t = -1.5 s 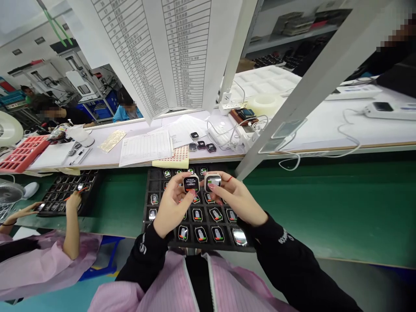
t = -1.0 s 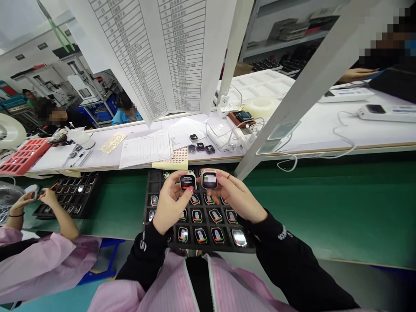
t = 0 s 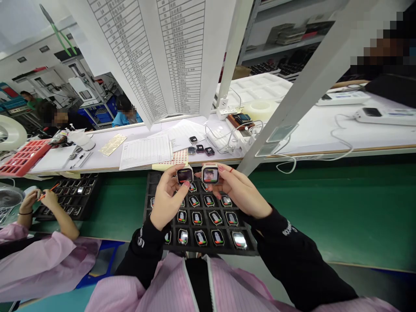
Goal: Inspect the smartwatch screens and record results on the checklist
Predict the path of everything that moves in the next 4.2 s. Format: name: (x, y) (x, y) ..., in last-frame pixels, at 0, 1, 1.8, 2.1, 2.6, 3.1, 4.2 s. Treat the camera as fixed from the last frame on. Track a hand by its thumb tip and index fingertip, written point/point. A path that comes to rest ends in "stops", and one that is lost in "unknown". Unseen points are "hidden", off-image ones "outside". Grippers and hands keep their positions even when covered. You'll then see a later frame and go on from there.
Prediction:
white-cased smartwatch: (185, 175) (184, 175) (185, 177) (185, 176) (184, 179) (166, 199) (172, 194)
white-cased smartwatch: (211, 175) (210, 177) (210, 179) (209, 178) (209, 179) (224, 186) (222, 184)
left hand: (191, 182)/(184, 168) (190, 182)/(182, 167) (185, 178)/(184, 169) (188, 182)/(184, 169) (188, 185)/(182, 172) (172, 205)/(163, 190) (180, 203)/(169, 183)
right hand: (216, 166)/(202, 166) (210, 180)/(200, 165) (210, 176)/(201, 169) (207, 183)/(200, 168) (209, 182)/(201, 170) (220, 190)/(222, 177) (222, 186)/(222, 177)

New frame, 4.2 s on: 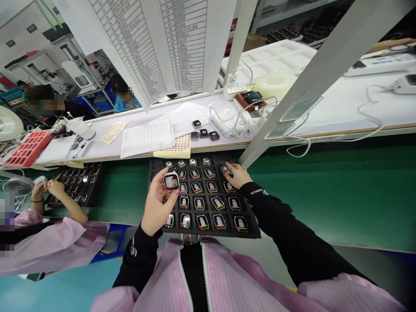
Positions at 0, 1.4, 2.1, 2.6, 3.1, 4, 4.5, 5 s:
white-cased smartwatch: (171, 181) (179, 170) (155, 131) (152, 136) (108, 139) (104, 149) (180, 176) (177, 177)
clear screen film: hidden (221, 181) (223, 191) (223, 201) (224, 209) (212, 210) (206, 187) (206, 191)
left hand: (180, 189)/(168, 170) (184, 178)/(178, 159) (163, 140)/(152, 118) (162, 145)/(150, 122) (121, 147)/(103, 125) (115, 152)/(101, 136) (189, 187)/(179, 163) (176, 179)/(176, 163)
right hand: (225, 172)/(225, 163) (225, 175)/(225, 179) (229, 193)/(230, 180) (224, 200)/(223, 196) (226, 208)/(223, 201) (213, 210)/(212, 204) (208, 183)/(207, 180) (208, 186)/(208, 186)

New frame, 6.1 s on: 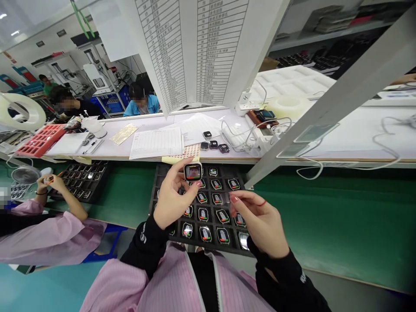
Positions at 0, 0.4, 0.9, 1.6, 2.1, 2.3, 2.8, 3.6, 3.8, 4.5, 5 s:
white-cased smartwatch: (193, 172) (193, 172) (211, 189) (197, 188) (223, 193) (232, 191) (218, 181) (199, 188) (192, 190) (180, 189) (171, 183)
clear screen film: (226, 198) (225, 198) (231, 196) (241, 232) (256, 229) (261, 221) (239, 201) (221, 209) (212, 213) (197, 218) (190, 214)
left hand: (200, 182)/(192, 160) (202, 182)/(192, 159) (218, 200)/(211, 174) (202, 200)/(199, 176) (229, 205)/(225, 178) (238, 204)/(232, 176) (225, 191)/(216, 167) (204, 199)/(199, 174) (196, 201)/(192, 178) (182, 198)/(182, 177) (174, 191)/(172, 173)
right hand: (231, 198)/(229, 196) (227, 196)/(226, 195) (232, 191)/(231, 191) (242, 226)/(244, 227) (262, 223)/(260, 223) (266, 214)/(263, 216) (242, 195)/(240, 198) (223, 205)/(223, 207) (214, 209)/(215, 212) (196, 212)/(201, 215) (190, 209)/(194, 212)

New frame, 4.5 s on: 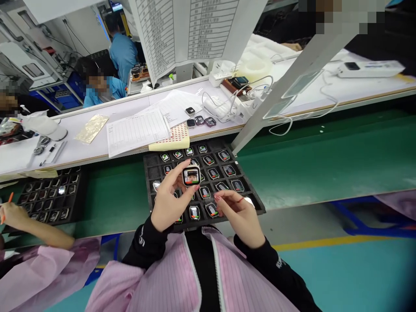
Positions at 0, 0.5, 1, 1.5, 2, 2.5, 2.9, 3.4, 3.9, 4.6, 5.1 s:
white-cased smartwatch: (191, 176) (177, 173) (178, 174) (190, 181) (191, 183) (196, 184) (194, 186) (194, 190) (203, 187) (191, 206) (201, 207)
clear screen film: (214, 203) (204, 201) (204, 203) (207, 189) (199, 183) (198, 186) (196, 187) (196, 190) (225, 182) (244, 195) hidden
left hand: (197, 186)/(189, 161) (184, 181)/(175, 161) (184, 183)/(175, 162) (196, 190)/(189, 167) (198, 193)/(191, 170) (201, 194)/(196, 172) (199, 196)/(195, 173) (199, 200)/(196, 179) (213, 199)/(202, 175) (204, 203)/(190, 193) (209, 214)/(193, 190)
right hand: (214, 196)/(215, 198) (205, 195)/(207, 197) (205, 197)/(207, 198) (206, 183)/(208, 182) (201, 178)/(204, 181) (199, 182)/(202, 185) (198, 184)/(201, 188) (198, 189)/(200, 191) (227, 178)/(228, 173) (247, 194)/(243, 192) (219, 204)/(196, 197)

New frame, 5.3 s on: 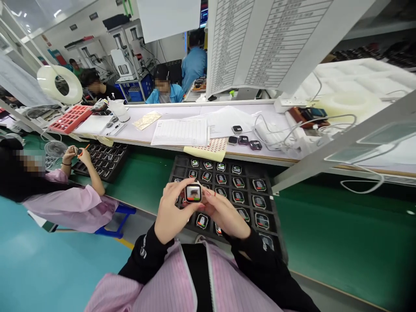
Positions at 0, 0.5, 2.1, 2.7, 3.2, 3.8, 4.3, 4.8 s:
white-cased smartwatch: (194, 193) (185, 192) (153, 188) (137, 181) (133, 160) hidden hidden hidden
paper checklist sheet: (181, 133) (181, 133) (181, 133) (181, 133) (181, 133) (178, 130) (186, 123) (198, 138)
white pen with red tip: hidden hidden hidden hidden hidden (178, 139) (185, 122) (193, 150)
left hand: (200, 203)/(195, 180) (193, 199)/(187, 180) (160, 191)/(154, 182) (142, 179)/(141, 178) (137, 157)/(139, 158) (154, 136)/(157, 140) (163, 126)/(164, 121) (165, 137)/(167, 134)
right hand: (204, 191)/(187, 191) (191, 188)/(178, 193) (187, 181)/(182, 181) (204, 135)/(206, 133) (203, 135)/(203, 131) (177, 141)/(175, 139) (183, 121)/(180, 124) (194, 149)/(189, 149)

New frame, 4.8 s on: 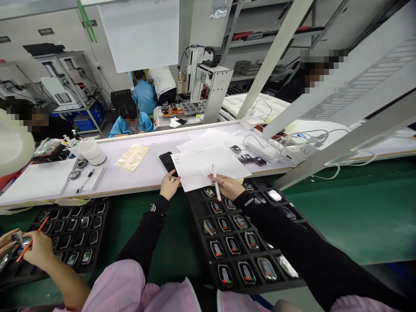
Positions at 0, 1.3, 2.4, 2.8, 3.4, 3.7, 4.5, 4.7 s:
paper checklist sheet: (210, 167) (222, 160) stops
white pen with red tip: (216, 183) (201, 150) stops
left hand: (178, 176)/(175, 170) (188, 171)/(190, 169) stops
right hand: (217, 182)/(211, 183) (184, 149)/(189, 155) (189, 156)/(195, 158) stops

